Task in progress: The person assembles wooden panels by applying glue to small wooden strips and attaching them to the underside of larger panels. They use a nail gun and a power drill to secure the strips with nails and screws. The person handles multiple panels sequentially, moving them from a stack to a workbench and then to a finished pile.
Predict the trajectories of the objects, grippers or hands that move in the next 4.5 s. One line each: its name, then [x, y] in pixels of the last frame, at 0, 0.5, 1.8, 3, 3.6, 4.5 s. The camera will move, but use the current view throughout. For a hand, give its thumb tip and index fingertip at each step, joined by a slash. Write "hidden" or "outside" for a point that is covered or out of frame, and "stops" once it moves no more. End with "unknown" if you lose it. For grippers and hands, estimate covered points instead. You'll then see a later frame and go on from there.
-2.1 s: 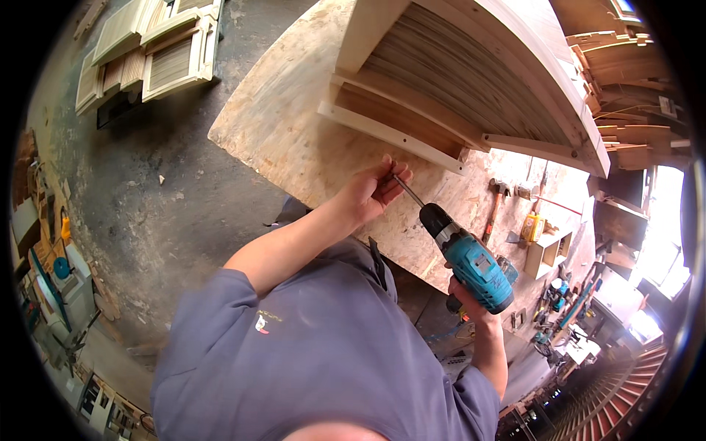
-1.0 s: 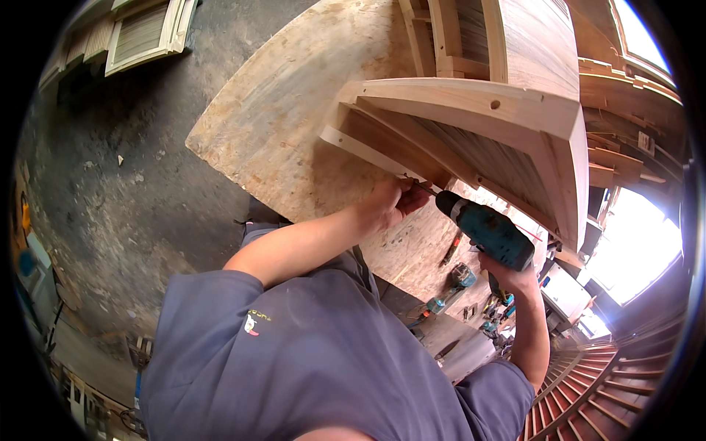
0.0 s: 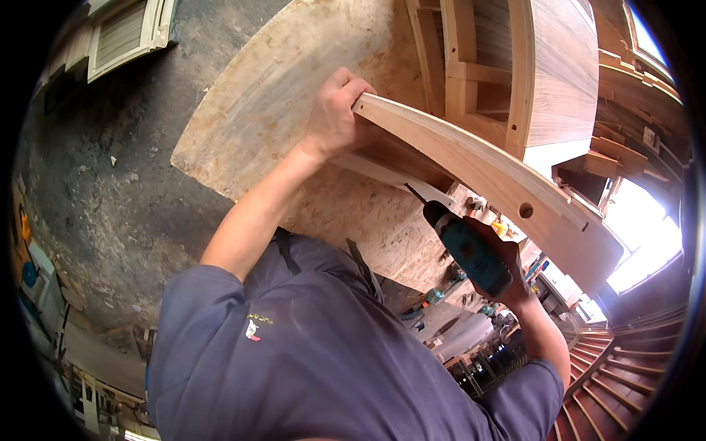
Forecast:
teal cordless drill: [471, 251] [462, 252] [446, 273] [424, 241] [408, 238] [414, 200]
framed wooden panel with grooved end: [477, 182] [473, 182] [472, 174] [479, 164] [473, 172] [483, 159]
left hand: [378, 108]/[373, 97] [377, 110]/[372, 97] [330, 171]/[340, 170] [383, 133]/[387, 99] [388, 137]/[380, 103] [374, 117]/[385, 98]
right hand: [465, 263]/[465, 222] [457, 261]/[457, 219] [430, 295]/[439, 261] [423, 264]/[414, 192] [416, 256]/[397, 181] [430, 236]/[399, 176]

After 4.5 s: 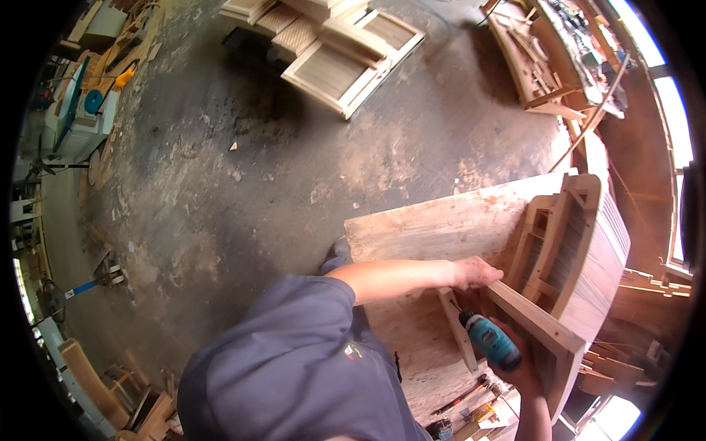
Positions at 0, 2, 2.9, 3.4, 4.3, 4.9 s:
framed wooden panel with grooved end: [524, 336] [373, 303] [292, 40] outside [407, 8] [384, 24]
left hand: [474, 289]/[489, 281] [375, 240]/[374, 241] [284, 65]/[288, 69] outside [395, 40]/[393, 43] [373, 56]/[368, 57]
right hand: [486, 364]/[492, 323] [505, 370]/[520, 380] [307, 100]/[322, 77] [456, 59]/[439, 61] [447, 30]/[446, 33] [419, 43]/[416, 45]

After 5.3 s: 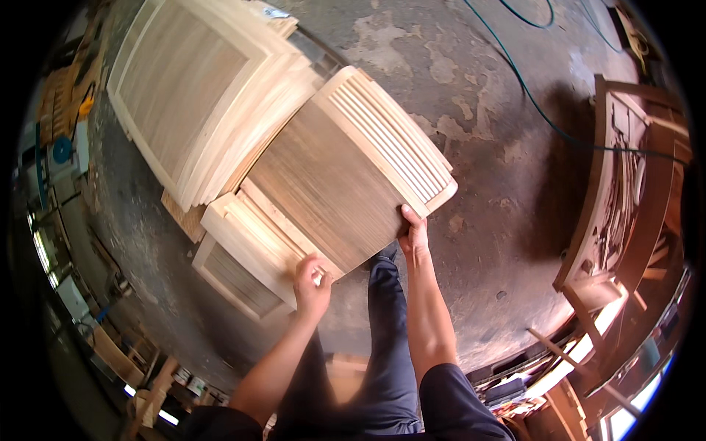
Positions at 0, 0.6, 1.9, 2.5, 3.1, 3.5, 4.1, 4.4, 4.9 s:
framed wooden panel with grooved end: [342, 176] [339, 180] [316, 313] stops
left hand: [329, 275]/[323, 263] [295, 339]/[294, 331] [261, 407]/[266, 404] outside outside outside outside outside outside
right hand: [404, 207]/[409, 194] [406, 204]/[414, 200] outside outside outside outside outside outside outside

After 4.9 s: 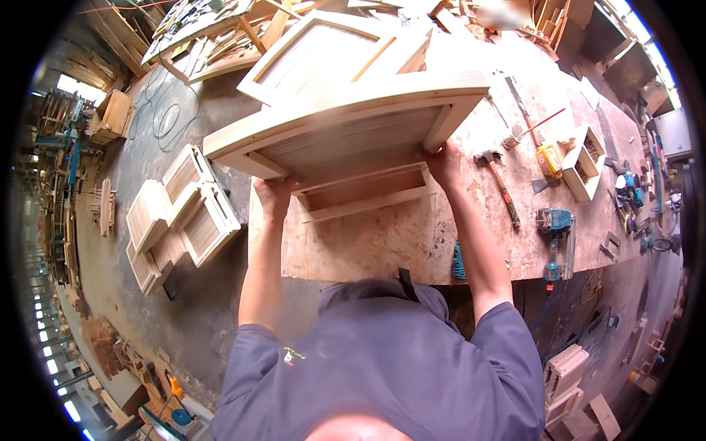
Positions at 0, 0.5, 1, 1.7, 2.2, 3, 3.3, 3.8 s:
framed wooden panel with grooved end: [347, 143] [354, 139] [337, 133] [351, 134] stops
pale wooden strip: [543, 101] [543, 101] [543, 101] [560, 98] [581, 127] [454, 172] [458, 166] [462, 160]
red-handled glue brush: [541, 122] [541, 122] [541, 122] [541, 122] [541, 122] [541, 124] [545, 138] [522, 134]
left hand: [293, 173]/[285, 164] [294, 178]/[283, 168] [281, 193]/[272, 178] [305, 267]/[303, 261] [479, 206]/[476, 187] [443, 193]/[452, 198] [446, 188]/[458, 195] [452, 181]/[460, 180]
right hand: [420, 149]/[429, 137] [424, 150]/[429, 139] [532, 197]/[538, 192] [564, 135]/[570, 136] [564, 194]/[553, 176] [531, 124]/[531, 128] [537, 136]/[535, 142] [517, 129]/[517, 133]

